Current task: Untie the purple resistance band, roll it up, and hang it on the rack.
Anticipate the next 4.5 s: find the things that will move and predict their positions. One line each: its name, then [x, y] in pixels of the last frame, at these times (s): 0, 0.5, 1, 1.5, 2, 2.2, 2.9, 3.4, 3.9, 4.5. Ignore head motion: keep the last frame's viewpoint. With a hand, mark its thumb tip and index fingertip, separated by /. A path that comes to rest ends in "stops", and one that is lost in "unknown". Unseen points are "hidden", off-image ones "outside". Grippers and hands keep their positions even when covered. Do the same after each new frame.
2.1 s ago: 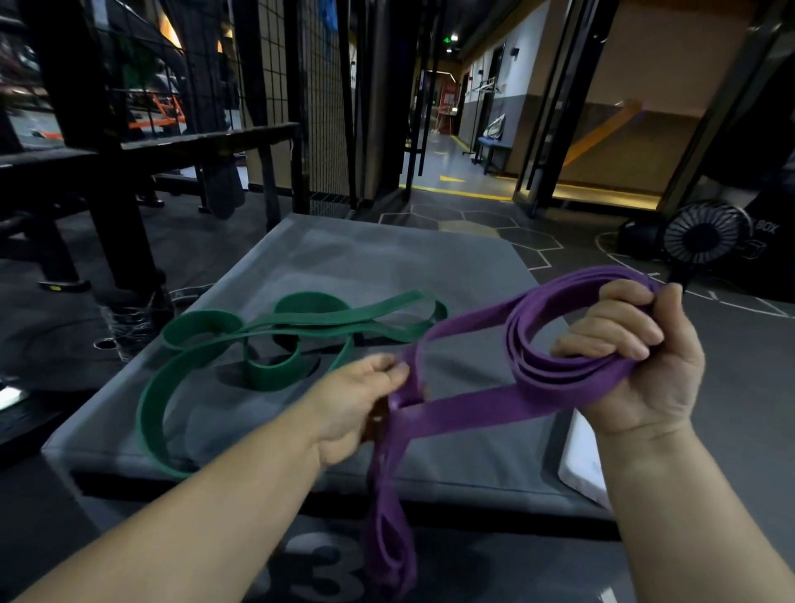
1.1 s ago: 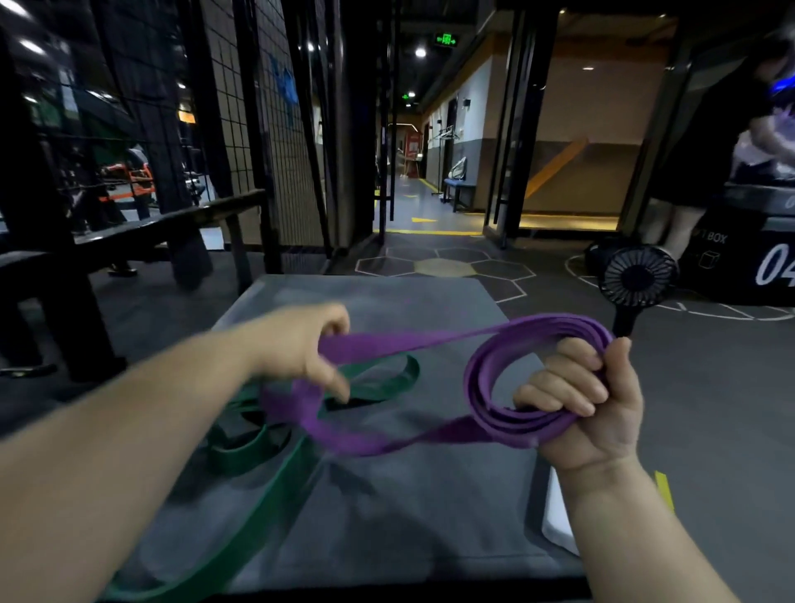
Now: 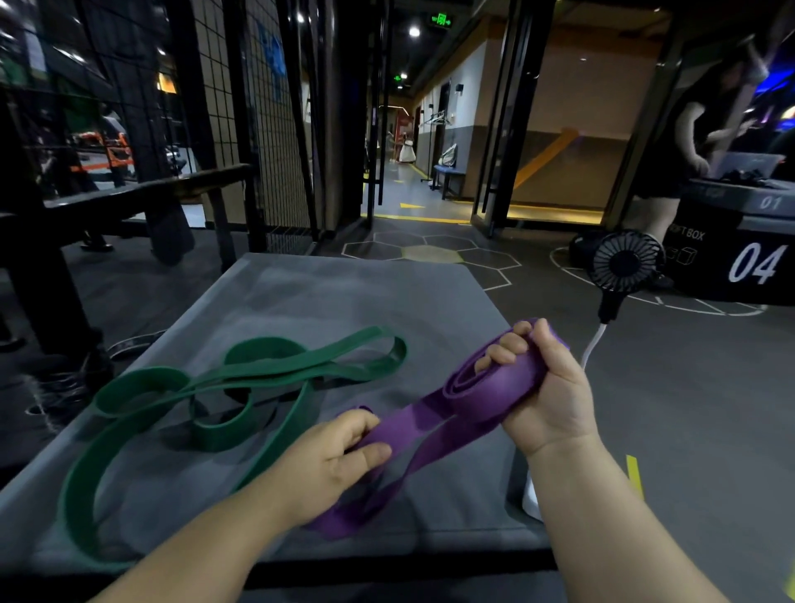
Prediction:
purple resistance band: [478, 398] [439, 412] [405, 437] [417, 438] [420, 436] [381, 458] [374, 472] [448, 428] [457, 437] [473, 426]
left hand: [397, 453]/[387, 447] [402, 445]/[395, 441] [392, 479]/[393, 444] [370, 472]/[389, 456] [360, 470]/[379, 453] [375, 459]/[376, 438] [367, 419]/[346, 400] [342, 406]/[349, 392] [392, 485]/[388, 424] [340, 437]/[357, 425]
right hand: [534, 319]/[523, 330] [409, 376]/[419, 364] [399, 372]/[398, 385] [423, 351]/[418, 385] [443, 344]/[422, 380] [377, 397]/[360, 416] [358, 403]/[361, 438] [448, 342]/[434, 382] [472, 333]/[450, 377] [478, 337]/[464, 377]

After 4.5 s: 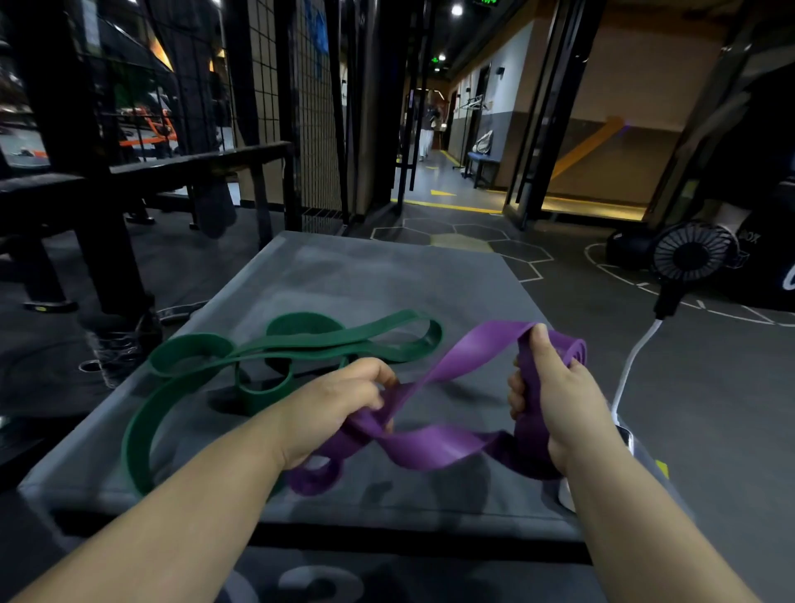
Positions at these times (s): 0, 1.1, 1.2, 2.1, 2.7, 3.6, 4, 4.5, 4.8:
purple resistance band: [522, 410] [452, 425] [448, 419] [452, 445] [440, 466] [432, 442] stops
left hand: [389, 409]/[403, 400] [367, 337]/[374, 357] [363, 342]/[378, 359] [420, 359]/[442, 344] [446, 409]/[445, 389] [408, 347]/[427, 374] [418, 345]/[430, 355] [446, 411]/[437, 374] [435, 406]/[429, 378]
right hand: [530, 322]/[512, 362] [453, 436]/[442, 472] [466, 431]/[450, 475] [494, 359]/[493, 430] [466, 369]/[442, 438] [460, 388]/[438, 395] [448, 392]/[456, 402] [488, 357]/[437, 415] [480, 365]/[430, 386]

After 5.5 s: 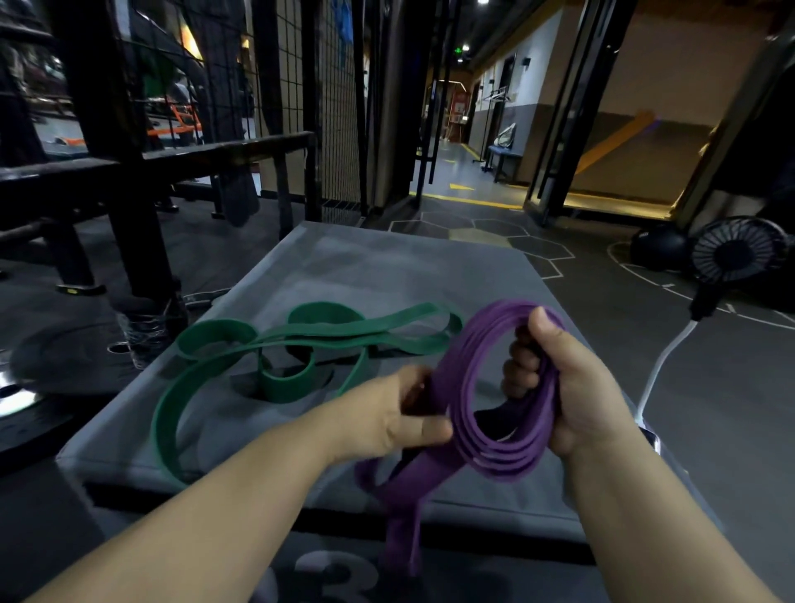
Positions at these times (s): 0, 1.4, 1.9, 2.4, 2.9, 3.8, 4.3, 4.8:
purple resistance band: [478, 410] [558, 361] [576, 364] [583, 373] [570, 379] [572, 382] [573, 385] [580, 383]
left hand: [469, 432]/[458, 386] [327, 333]/[340, 326] [360, 339]/[360, 333] [359, 346]/[355, 347] [345, 327]/[336, 331] [344, 346]/[365, 354] [358, 350]/[365, 340] [390, 426]/[384, 371]
right hand: [546, 319]/[527, 335] [662, 314]/[648, 341] [666, 317]/[653, 347] [669, 320]/[656, 348] [650, 319]/[630, 351] [648, 325]/[633, 354] [649, 324]/[630, 351] [661, 322]/[647, 355]

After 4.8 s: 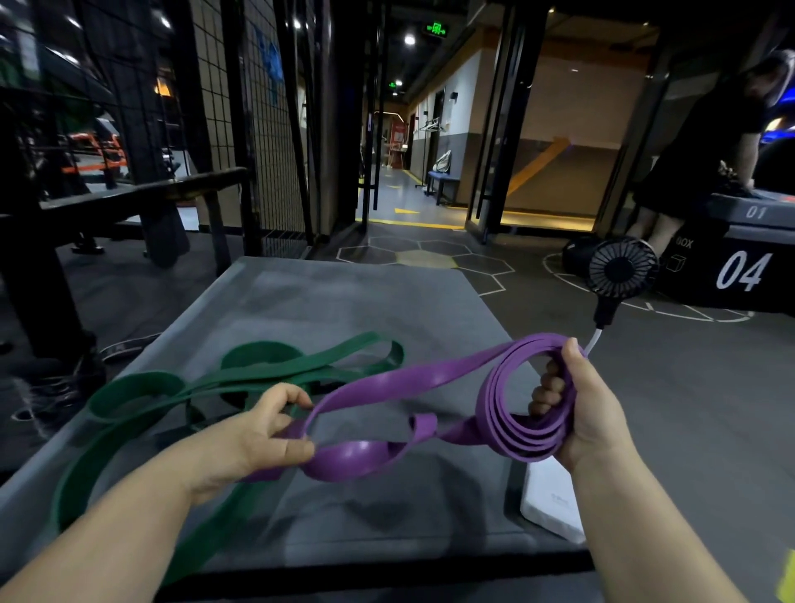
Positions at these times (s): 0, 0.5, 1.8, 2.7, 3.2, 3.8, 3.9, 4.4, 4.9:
purple resistance band: [499, 402] [498, 396] [464, 401] [415, 463] [390, 480] [383, 482] [381, 479] [370, 488] [369, 509]
left hand: [314, 472]/[318, 411] [277, 376]/[259, 389] [307, 395]/[308, 389] [308, 382]/[313, 377] [368, 411]/[394, 411] [395, 459]/[411, 415] [389, 470]/[407, 422] [374, 462]/[389, 439] [354, 500]/[378, 474]
right hand: [565, 336]/[557, 367] [566, 336]/[557, 365] [518, 349]/[530, 374] [444, 460]/[423, 422] [401, 456]/[391, 420] [389, 451]/[382, 415] [383, 452]/[384, 419] [367, 458]/[380, 433] [370, 492]/[381, 427]

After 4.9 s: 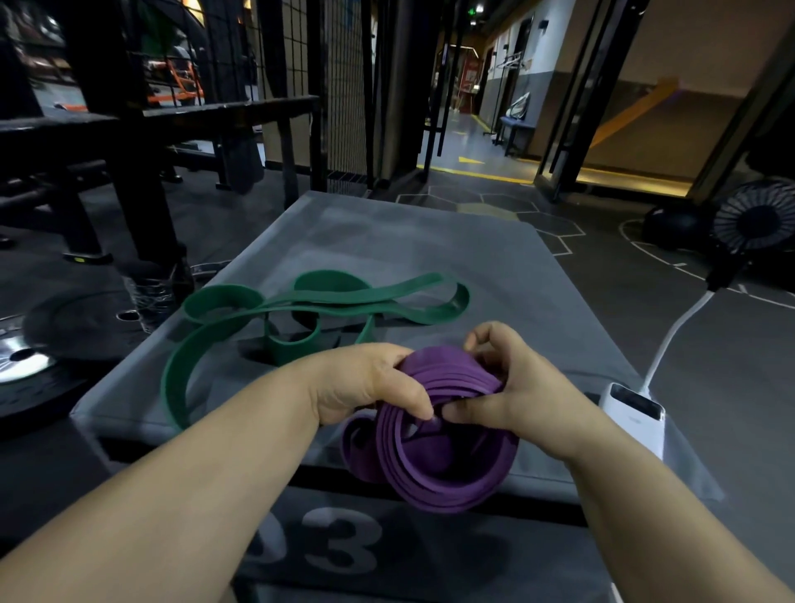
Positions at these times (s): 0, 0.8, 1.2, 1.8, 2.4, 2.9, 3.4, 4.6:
purple resistance band: [441, 431] [449, 401] [450, 395] [459, 395] [450, 384] [492, 357] [478, 363] [446, 369]
left hand: [432, 418]/[449, 402] [444, 380]/[444, 342] [444, 367]/[447, 334] [458, 383]/[448, 326] [453, 345]/[439, 318] [440, 333]/[443, 351] [472, 397]/[464, 347] [446, 341]/[452, 322]
right hand: [442, 417]/[458, 358] [462, 375]/[451, 349] [464, 389]/[443, 356] [472, 373]/[440, 330] [448, 366]/[454, 345] [502, 333]/[498, 319] [490, 341]/[475, 327] [448, 351]/[457, 340]

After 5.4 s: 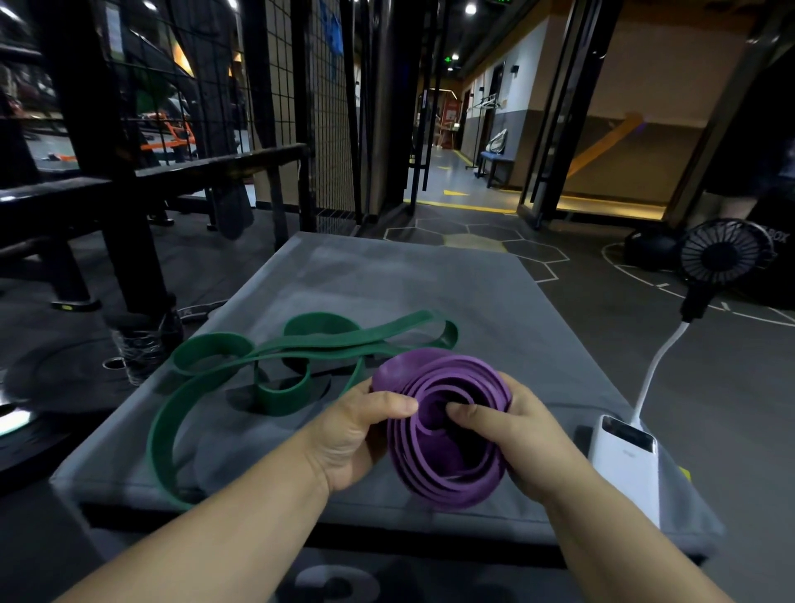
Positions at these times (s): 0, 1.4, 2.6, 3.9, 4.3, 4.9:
purple resistance band: [443, 426] [447, 451] [420, 423] hidden hidden hidden
left hand: [432, 419]/[452, 381] [442, 437]/[457, 423] [426, 387]/[413, 364] unknown
right hand: [448, 415]/[443, 385] [441, 414]/[447, 401] [422, 394]/[412, 369] unknown

